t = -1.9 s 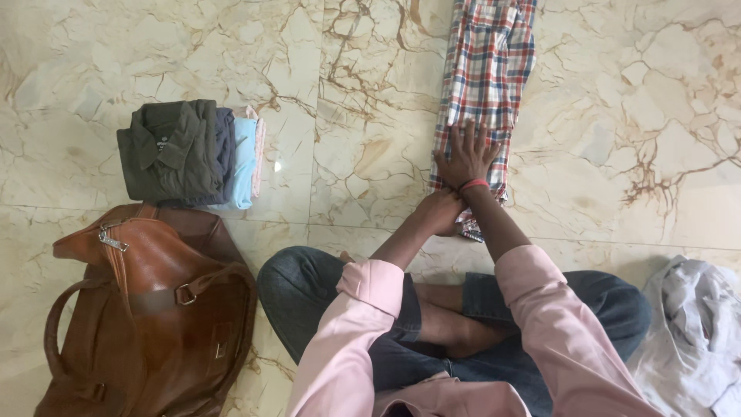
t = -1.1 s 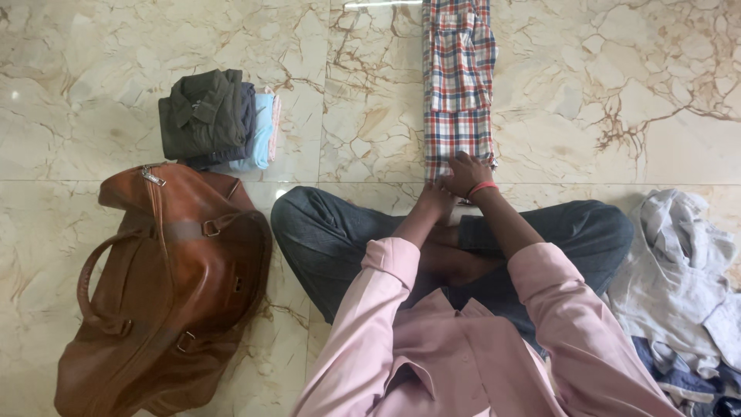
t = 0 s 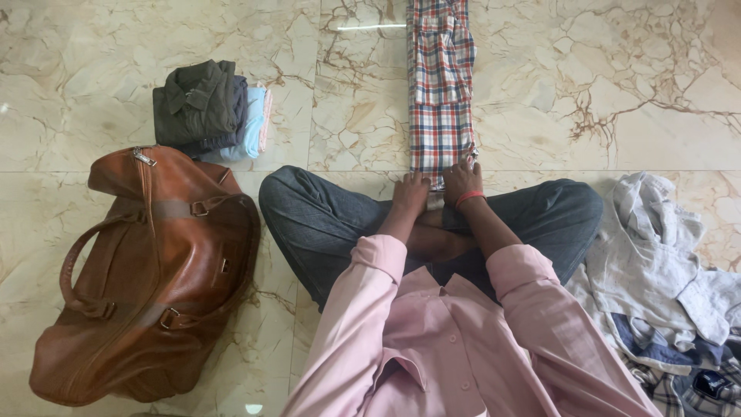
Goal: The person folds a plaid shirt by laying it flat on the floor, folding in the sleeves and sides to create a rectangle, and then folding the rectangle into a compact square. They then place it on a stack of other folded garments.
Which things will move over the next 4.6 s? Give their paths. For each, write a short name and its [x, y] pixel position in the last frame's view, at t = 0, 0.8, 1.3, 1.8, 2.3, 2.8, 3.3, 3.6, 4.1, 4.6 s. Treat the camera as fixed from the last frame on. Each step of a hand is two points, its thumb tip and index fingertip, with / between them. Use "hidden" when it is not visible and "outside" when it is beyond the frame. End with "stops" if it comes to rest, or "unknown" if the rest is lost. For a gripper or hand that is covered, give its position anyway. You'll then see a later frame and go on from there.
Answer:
left hand: [424, 192]/[425, 180] [431, 184]/[426, 172] [431, 183]/[423, 174] [420, 181]/[412, 153] [416, 184]/[422, 172] [415, 182]/[418, 181] [411, 180]/[420, 169] [415, 176]/[422, 171] [415, 179]/[420, 176] [416, 172]/[417, 167]
right hand: [449, 186]/[448, 178] [444, 183]/[441, 179] [440, 186]/[441, 179] [443, 183]/[441, 180] [435, 190]/[433, 164] [433, 196]/[431, 171] [441, 186]/[432, 178] [437, 188]/[429, 176] [452, 178]/[443, 169] [450, 184]/[454, 156]

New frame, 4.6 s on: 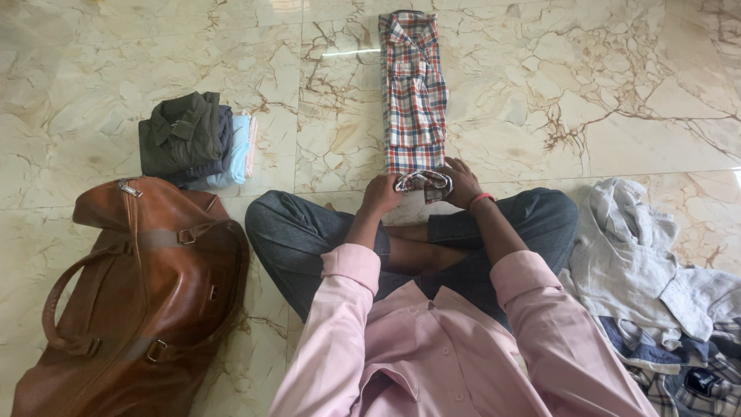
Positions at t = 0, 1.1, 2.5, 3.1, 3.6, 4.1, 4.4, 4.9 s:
red and blue plaid shirt: [415, 104] [414, 120] [408, 124] [408, 126] [409, 124] [409, 125] [409, 125] [408, 119]
left hand: [402, 187]/[403, 182] [412, 209]/[403, 205] [409, 192]/[406, 185] [406, 188]/[403, 185] [399, 176]/[397, 175] [408, 197]/[401, 186] [407, 202]/[404, 193] [402, 158]/[385, 147]
right hand: [436, 198]/[438, 170] [439, 206]/[439, 202] [436, 172]/[434, 171] [430, 186]/[431, 183] [438, 183]/[435, 176] [440, 181]/[437, 176] [436, 189]/[432, 182] [440, 138]/[449, 128]

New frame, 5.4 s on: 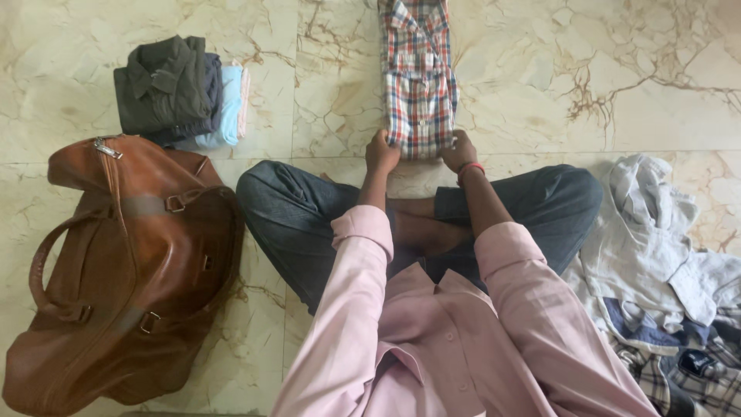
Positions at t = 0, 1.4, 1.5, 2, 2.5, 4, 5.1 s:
red and blue plaid shirt: [419, 74] [414, 39] [415, 45] [413, 71] [414, 88] stops
left hand: [399, 142]/[390, 135] [399, 120]/[390, 126] [399, 127]/[389, 133] [390, 154]/[384, 157] [388, 157]/[376, 156] [426, 137]/[421, 117] [415, 148]/[414, 126]
right hand: [438, 146]/[450, 133] [450, 116]/[451, 115] [450, 124]/[449, 126] [447, 147]/[452, 156] [448, 159]/[459, 162] [430, 126]/[427, 116] [429, 134]/[426, 120]

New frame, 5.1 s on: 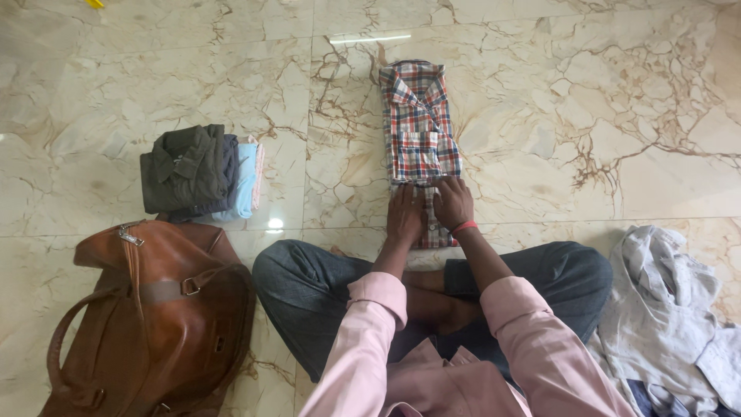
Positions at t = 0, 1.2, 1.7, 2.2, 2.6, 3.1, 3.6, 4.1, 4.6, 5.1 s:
red and blue plaid shirt: [421, 153] [417, 157] [415, 161] [416, 172] [414, 172] [414, 172] [413, 171] stops
left hand: [423, 211]/[421, 189] [390, 201]/[400, 192] [388, 206]/[399, 203] [393, 218]/[396, 212] [393, 211]/[391, 213] [404, 214]/[390, 207] [401, 208]/[390, 203] [400, 209]/[387, 207] [399, 204]/[385, 197] [396, 215]/[387, 200]
right hand: [436, 198]/[433, 185] [459, 215]/[438, 192] [456, 213]/[438, 201] [450, 219]/[446, 210] [451, 202]/[447, 208] [443, 200]/[446, 197] [442, 214]/[447, 197] stops

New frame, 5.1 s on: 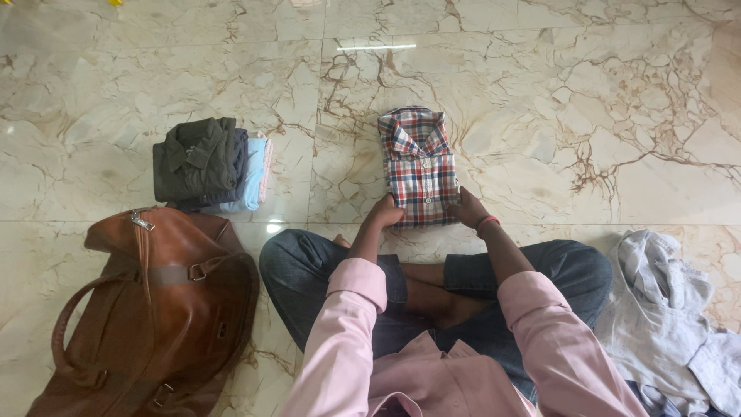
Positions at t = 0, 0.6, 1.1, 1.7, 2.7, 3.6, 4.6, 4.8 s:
red and blue plaid shirt: [418, 167] [422, 163] [424, 163] [419, 158] [422, 160] [421, 159] [426, 138] [430, 143]
left hand: [404, 210]/[395, 196] [406, 202]/[393, 190] [407, 208]/[394, 202] [422, 196]/[417, 164] [397, 185]/[411, 169] [406, 171]/[390, 161] [404, 222]/[402, 195] [416, 206]/[408, 187]
right hand: [448, 206]/[452, 196] [452, 201]/[453, 193] [452, 203]/[452, 195] [429, 189]/[435, 163] [462, 188]/[436, 166] [452, 181]/[461, 154] [464, 211]/[458, 188] [453, 206]/[452, 179]

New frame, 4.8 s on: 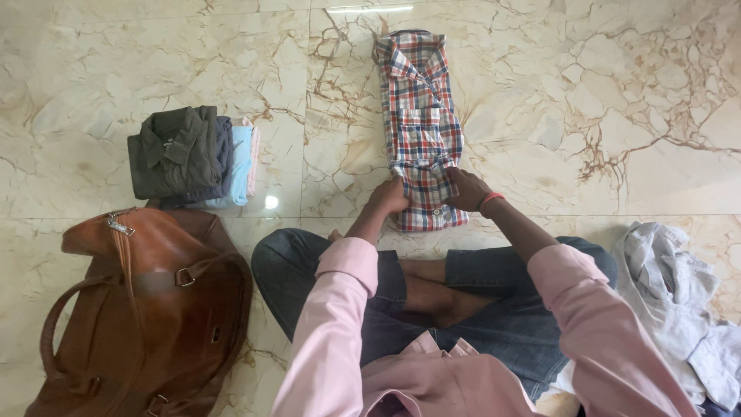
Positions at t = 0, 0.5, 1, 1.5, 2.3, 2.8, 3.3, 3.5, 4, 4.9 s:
red and blue plaid shirt: [421, 132] [417, 112] [418, 114] [417, 120] [416, 131] [417, 125] [414, 125] [413, 125] [414, 130] [414, 139]
left hand: [407, 199]/[398, 179] [407, 177]/[397, 171] [409, 193]/[403, 189] [400, 199]/[396, 195] [393, 213]/[388, 209] [396, 188]/[403, 169] [385, 183]/[395, 169] [384, 180]/[394, 170] [392, 181]/[390, 185] [389, 180]/[389, 186]
right hand: [446, 202]/[445, 171] [443, 179]/[459, 154] [448, 189]/[467, 164] [449, 202]/[460, 179] [447, 210]/[458, 192] [453, 193]/[428, 175] [457, 188]/[434, 169] [456, 186]/[434, 169] [446, 174]/[450, 182] [443, 184]/[442, 175]

